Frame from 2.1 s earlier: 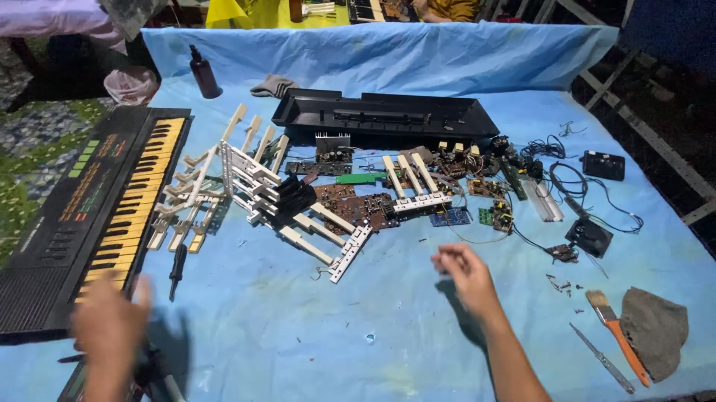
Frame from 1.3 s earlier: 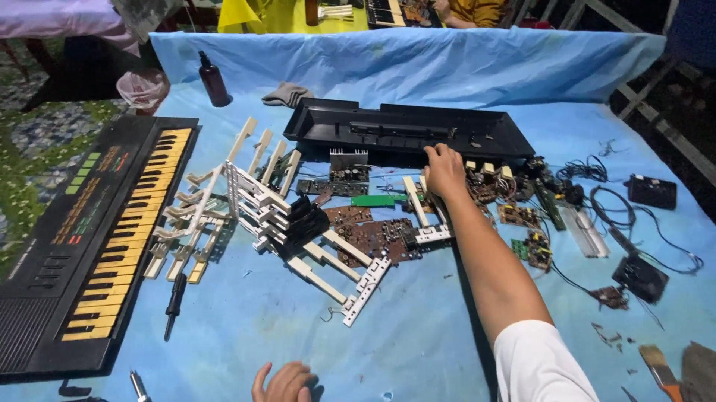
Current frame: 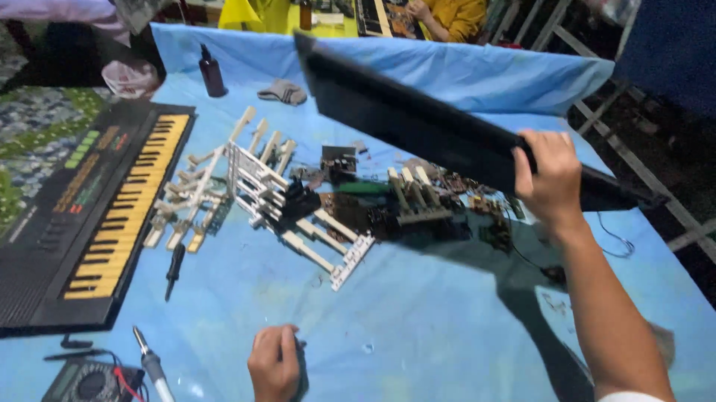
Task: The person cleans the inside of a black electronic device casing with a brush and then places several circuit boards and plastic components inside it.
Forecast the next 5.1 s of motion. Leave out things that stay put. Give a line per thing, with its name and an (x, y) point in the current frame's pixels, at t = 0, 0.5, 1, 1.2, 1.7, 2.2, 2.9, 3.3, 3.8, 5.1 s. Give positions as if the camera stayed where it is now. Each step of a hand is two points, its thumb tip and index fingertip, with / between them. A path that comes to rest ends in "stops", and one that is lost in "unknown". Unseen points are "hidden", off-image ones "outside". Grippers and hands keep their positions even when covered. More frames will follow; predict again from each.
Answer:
black plastic keyboard casing: (464, 140) (527, 375) (500, 395) (491, 401) outside outside outside (406, 398) (401, 360) (402, 357)
white plastic four-key strip: (256, 179) (256, 179) (256, 179) (256, 179) (256, 179) (256, 179) (256, 179) (256, 179) (256, 179) (279, 183)
left hand: (289, 333)/(295, 333) (234, 374)/(254, 344) (263, 390)/(294, 387) (267, 401)/(298, 384) outside outside outside outside outside outside
right hand: (521, 152)/(521, 136) (601, 366)/(593, 338) (566, 360)/(555, 339) (563, 395)/(555, 371) outside outside (450, 352)/(455, 345) (452, 343)/(459, 341) (420, 297)/(427, 294) (296, 210)/(291, 215)

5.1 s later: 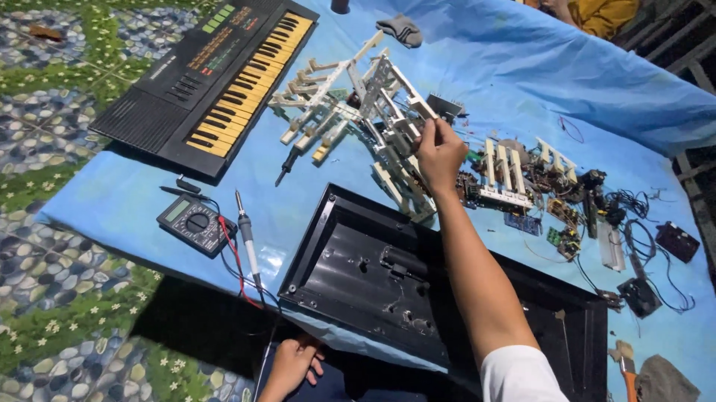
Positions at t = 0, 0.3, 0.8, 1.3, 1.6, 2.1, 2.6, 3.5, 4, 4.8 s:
white plastic four-key strip: (397, 100) (436, 105) (504, 122) (538, 195) (537, 238) (506, 257) (477, 284) (495, 314) (504, 324) (521, 318)
white plastic three-key strip with yellowed tip: (364, 106) (363, 111) (399, 112) (412, 189) (404, 236) (408, 264) (416, 265) (446, 305) (459, 311) (443, 297)
left hand: (311, 350)/(319, 361) (314, 345)/(319, 360) (297, 335)/(307, 342) (301, 290)/(287, 258) (355, 226)/(348, 215) (412, 244)/(413, 272) (409, 282)/(422, 244) (437, 322)/(470, 313) (449, 328)/(482, 322) (437, 285)/(443, 297)
right hand: (429, 122)/(421, 126) (472, 132)/(467, 123) (545, 168)/(531, 163) (597, 246)/(582, 239) (603, 279)/(587, 276) (566, 294)/(559, 287) (495, 336)/(491, 292) (478, 291)/(487, 278) (491, 295)/(496, 284) (521, 296)/(499, 282)

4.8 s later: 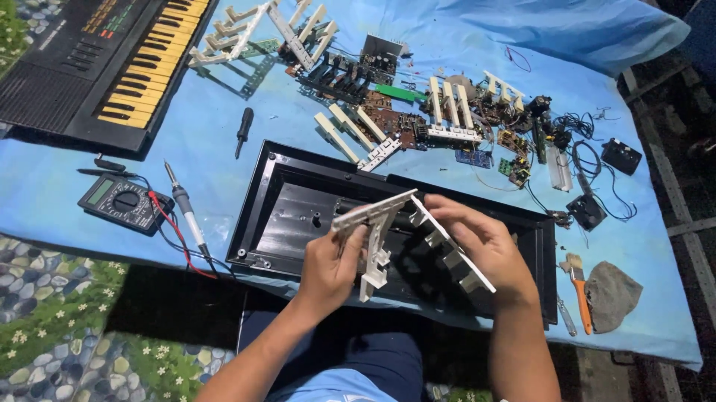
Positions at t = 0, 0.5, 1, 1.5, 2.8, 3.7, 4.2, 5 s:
white plastic four-key strip: (450, 246) (453, 229) (458, 234) (467, 234) (519, 288) (502, 276) (501, 279) (510, 164)
white plastic three-key strip with yellowed tip: (373, 237) (367, 233) (364, 242) (364, 246) (314, 210) (363, 240) (375, 252) (295, 91)
left hand: (363, 226)/(374, 237) (359, 217)/(365, 236) (354, 215)/(363, 237) (354, 220)/(364, 224) (322, 227)/(324, 188) (395, 243)/(364, 209) (409, 249)/(373, 214) (318, 90)/(315, 76)
right hand: (451, 225)/(432, 216) (485, 231)/(464, 203) (486, 227)/(464, 209) (489, 242)/(478, 221) (483, 250)/(499, 239) (511, 272)/(533, 262) (508, 284)/(536, 275) (514, 175)/(534, 176)

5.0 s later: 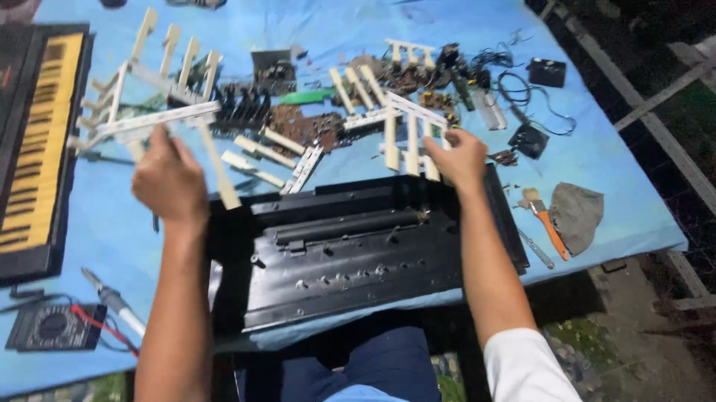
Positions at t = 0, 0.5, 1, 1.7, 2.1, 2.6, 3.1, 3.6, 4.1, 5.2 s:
white plastic four-key strip: (416, 134) (397, 142) stops
white plastic three-key strip with yellowed tip: (173, 140) (197, 180) stops
grey cleaning cloth: (575, 216) (575, 216) (588, 230) (543, 199) (553, 215) (593, 223) (588, 220) stops
orange-handled paintbrush: (545, 220) (545, 220) (545, 220) (545, 220) (545, 220) (545, 220) (545, 220) (572, 223) (562, 210) (492, 204)
left hand: (175, 141)/(165, 128) (202, 200)/(170, 196) (208, 274)/(156, 258) (205, 287)/(190, 277) (204, 287)/(188, 281) (207, 289)/(193, 283) (199, 292)/(184, 284) (200, 294)/(185, 287) (198, 293)/(185, 285) (208, 285)/(194, 283)
right hand: (426, 142)/(447, 134) (480, 171)/(491, 159) (556, 243)/(588, 232) (558, 216)/(565, 202) (554, 237)/(580, 232) (628, 246)/(611, 245) (571, 237)/(588, 236) (580, 242)/(578, 242) (561, 233)/(571, 227) (498, 210)/(494, 209)

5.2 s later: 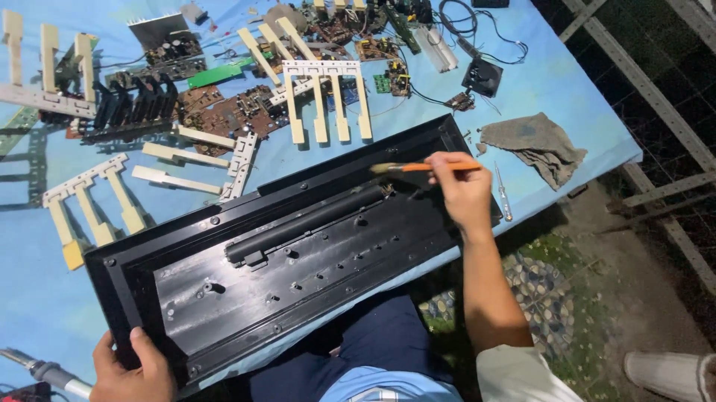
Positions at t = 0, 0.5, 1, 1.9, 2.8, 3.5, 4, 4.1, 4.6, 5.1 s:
black plastic keyboard casing: (300, 246) (287, 248) (174, 200) (258, 259) (276, 253) (284, 257) (288, 262) (286, 261) (287, 262) (292, 255)
orange-handled paintbrush: (425, 166) (479, 183) (362, 202) (312, 183) (303, 256) (303, 271) (331, 293) (303, 303) (422, 257) (445, 237)
left hand: (133, 334)/(115, 338) (77, 369)/(77, 346) outside (17, 372)/(6, 355) (75, 355)/(70, 348) (100, 362)/(94, 352) (101, 358)/(104, 345) (99, 356)/(103, 347) (96, 361)/(121, 364) (97, 353)/(127, 365)
right hand: (437, 162)/(433, 161) (502, 177)/(497, 176) (413, 192)/(414, 184) (334, 164)/(335, 163) (329, 253)/(329, 255) (324, 261)/(325, 262) (351, 275)/(350, 282) (328, 293)/(329, 299) (442, 243)/(447, 241) (463, 226)/(467, 226)

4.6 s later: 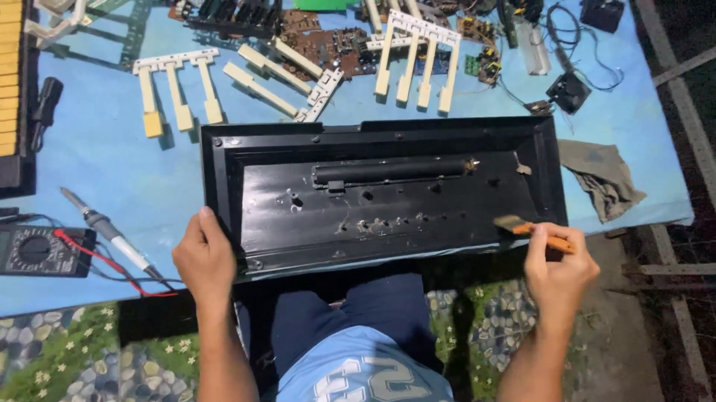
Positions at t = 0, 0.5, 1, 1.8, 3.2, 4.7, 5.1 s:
orange-handled paintbrush: (533, 231) (552, 223) (599, 166) (579, 179) (574, 221) (548, 178) (585, 166)
right hand: (541, 229)/(546, 229) (564, 222)/(567, 223) (613, 157)/(614, 167) (601, 162)/(595, 174) (627, 188)/(601, 212) (557, 179)/(549, 179) (602, 164)/(590, 166)

